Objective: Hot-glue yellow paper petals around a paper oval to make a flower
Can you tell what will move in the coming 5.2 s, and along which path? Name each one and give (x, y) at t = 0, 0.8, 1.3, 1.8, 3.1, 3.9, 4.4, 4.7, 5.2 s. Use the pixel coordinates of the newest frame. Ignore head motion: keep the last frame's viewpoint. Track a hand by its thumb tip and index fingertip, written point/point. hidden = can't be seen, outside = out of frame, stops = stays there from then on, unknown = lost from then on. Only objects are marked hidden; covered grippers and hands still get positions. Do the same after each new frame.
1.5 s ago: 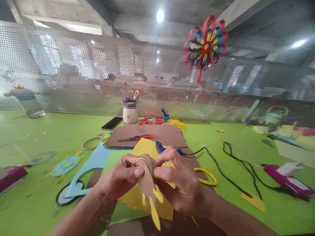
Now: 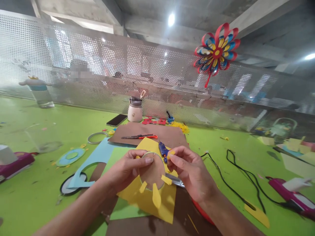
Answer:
blue and green paper oval with yellow petals: (152, 170) (153, 174) (154, 175) (154, 176) (155, 175) (161, 155) (157, 148) (154, 143) (168, 146)
left hand: (153, 160)/(154, 168) (157, 162)/(158, 168) (159, 163)/(158, 171) (159, 166)/(160, 174) (160, 165)/(159, 172) (153, 154)/(153, 155) (156, 156)/(159, 155) (150, 149)/(153, 150) (145, 148)/(153, 150)
right hand: (171, 158)/(174, 158) (166, 159)/(168, 160) (163, 160)/(165, 161) (162, 161)/(164, 161) (166, 157)/(165, 159) (166, 156)/(167, 163) (156, 163)/(155, 157) (171, 148)/(173, 142) (174, 148)/(174, 139)

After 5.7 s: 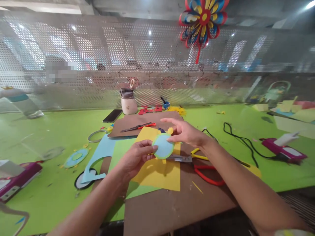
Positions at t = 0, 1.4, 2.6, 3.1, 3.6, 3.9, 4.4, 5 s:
blue and green paper oval with yellow petals: (163, 146) (154, 136) (156, 137) (156, 138) (157, 139) (155, 138) (155, 138) (153, 140)
left hand: (158, 147)/(156, 147) (150, 141)/(145, 144) (153, 142)/(148, 147) (153, 144)/(148, 147) (154, 144)/(149, 147) (153, 142)/(148, 145) (151, 142)/(148, 145) (151, 140)/(151, 144)
right hand: (169, 140)/(161, 120) (160, 142)/(159, 147) (161, 146)/(164, 150) (161, 146)/(164, 149) (162, 148)/(164, 149) (162, 145)/(162, 149) (160, 147)/(162, 150) (164, 138)/(162, 146)

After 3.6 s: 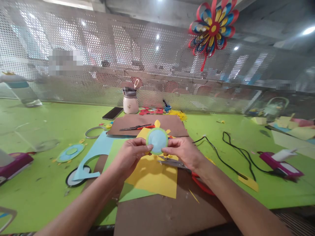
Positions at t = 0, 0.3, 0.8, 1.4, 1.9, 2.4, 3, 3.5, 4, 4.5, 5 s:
blue and green paper oval with yellow petals: (157, 141) (156, 140) (157, 140) (154, 141) (156, 143) (156, 143) (150, 138) (144, 136) (146, 134) (146, 134) (152, 139)
left hand: (154, 146)/(149, 149) (153, 144)/(148, 147) (152, 143)/(148, 146) (152, 142)/(151, 146) (153, 143)/(152, 146) (152, 143)/(152, 148) (148, 140)/(148, 143) (144, 138)/(143, 138) (143, 138)/(143, 138) (142, 137)/(142, 137) (149, 141)/(151, 141)
right hand: (162, 151)/(164, 152) (163, 148)/(161, 152) (160, 150)/(162, 153) (165, 141)/(162, 149) (160, 148)/(162, 153) (159, 151)/(156, 153) (168, 137)/(169, 141) (167, 139)/(169, 141) (167, 141)/(168, 138) (166, 141)/(165, 144) (165, 141)/(161, 146)

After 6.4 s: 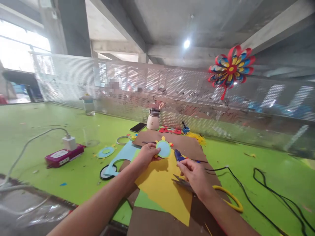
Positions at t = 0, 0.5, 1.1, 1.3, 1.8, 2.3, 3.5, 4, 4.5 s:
blue and green paper oval with yellow petals: (163, 149) (165, 151) (146, 161) (147, 164) stops
left hand: (164, 147)/(159, 148) (162, 144)/(161, 144) (147, 155)/(137, 160) (141, 151)/(133, 155) (177, 152)/(176, 158) (180, 161)/(181, 162) (171, 156)/(167, 161) (148, 147)/(143, 151) (144, 157)/(144, 152)
right hand: (178, 163)/(178, 170) (184, 158)/(183, 158) (183, 162)/(181, 163) (184, 163)/(181, 161) (184, 157)/(182, 158) (187, 156)/(182, 152) (181, 160)/(180, 159) (179, 164)/(177, 163) (177, 168)/(173, 166)

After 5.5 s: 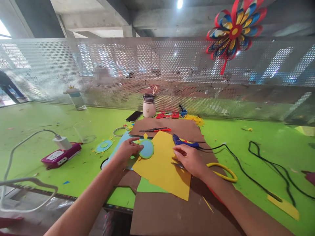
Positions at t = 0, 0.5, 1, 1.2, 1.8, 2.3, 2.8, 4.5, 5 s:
blue and green paper oval with yellow petals: (146, 149) (148, 146) (166, 141) (170, 142) (175, 146) (178, 142) (174, 146) (197, 130) (181, 142)
left hand: (146, 146)/(141, 141) (147, 145)/(143, 145) (162, 137)/(161, 136) (166, 138)/(167, 139) (164, 141)/(161, 144) (142, 123)/(143, 125) (167, 142)/(164, 152) unknown
right hand: (175, 152)/(172, 150) (184, 141)/(183, 141) (189, 135)/(187, 137) (186, 140)/(180, 137) (180, 143)/(179, 146) (183, 140)/(183, 143) (180, 144)/(179, 146) (200, 131)/(202, 133) (186, 141)/(188, 144)

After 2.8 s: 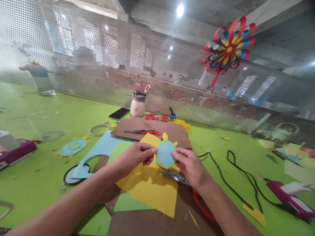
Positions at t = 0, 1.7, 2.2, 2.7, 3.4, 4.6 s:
blue and green paper oval with yellow petals: (166, 155) (189, 138) (173, 151) (167, 161) (162, 160) (163, 159)
right hand: (172, 153)/(171, 155) (192, 139)/(193, 142) (180, 151)/(180, 154) (175, 159)/(175, 162) (170, 156)/(168, 160) (166, 160)/(164, 163)

